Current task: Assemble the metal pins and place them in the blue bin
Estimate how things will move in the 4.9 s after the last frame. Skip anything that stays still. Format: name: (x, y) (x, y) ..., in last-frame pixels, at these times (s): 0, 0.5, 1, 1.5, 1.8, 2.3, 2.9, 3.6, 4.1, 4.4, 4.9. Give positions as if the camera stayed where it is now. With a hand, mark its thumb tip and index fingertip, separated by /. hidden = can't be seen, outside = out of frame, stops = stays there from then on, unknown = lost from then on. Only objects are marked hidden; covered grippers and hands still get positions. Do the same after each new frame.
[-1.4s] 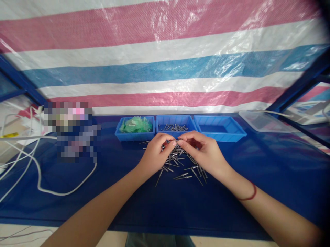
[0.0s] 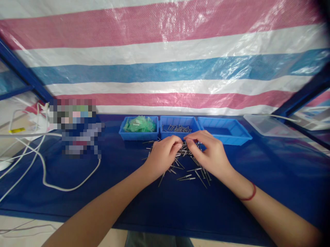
thin metal pin: (184, 142) (182, 142) (180, 143) (182, 127) hidden hidden hidden hidden hidden hidden hidden
thin metal pin: hidden hidden hidden hidden hidden hidden (182, 143) (181, 145) (182, 127) hidden hidden
left hand: (181, 146)/(182, 149) (184, 146)/(184, 148) (182, 147)/(180, 148) (179, 142)/(178, 134) (193, 163)/(196, 160) (190, 164)/(190, 164) (181, 146)/(179, 144) (184, 150)/(182, 150) (179, 145)/(180, 143) (203, 178)/(208, 169) (194, 173)/(196, 174)
right hand: (188, 142)/(185, 144) (185, 145)/(184, 143) (185, 145)/(183, 145) (186, 133)/(184, 133) (186, 131)/(187, 133) (188, 136)/(186, 138) (185, 145)/(184, 148) (185, 146)/(182, 148) (187, 132)/(184, 131) (189, 128)/(188, 126) (194, 132)/(191, 135)

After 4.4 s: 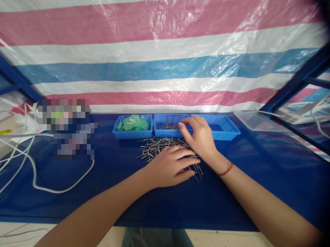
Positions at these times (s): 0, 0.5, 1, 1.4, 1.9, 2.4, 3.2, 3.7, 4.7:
left hand: (194, 173)/(199, 164) (187, 169)/(188, 169) (183, 159)/(187, 158) (172, 142)/(174, 138) (173, 143)/(175, 141) (172, 142)/(171, 143) (177, 156)/(179, 155) (180, 159)/(178, 160) (173, 143)/(173, 144)
right hand: (181, 125)/(180, 124) (186, 129)/(183, 132) (183, 136)/(181, 139) (176, 143)/(174, 144) (177, 140)/(177, 142) (178, 141)/(176, 141) (182, 129)/(183, 128) (181, 135)/(179, 135) (177, 140)/(175, 143)

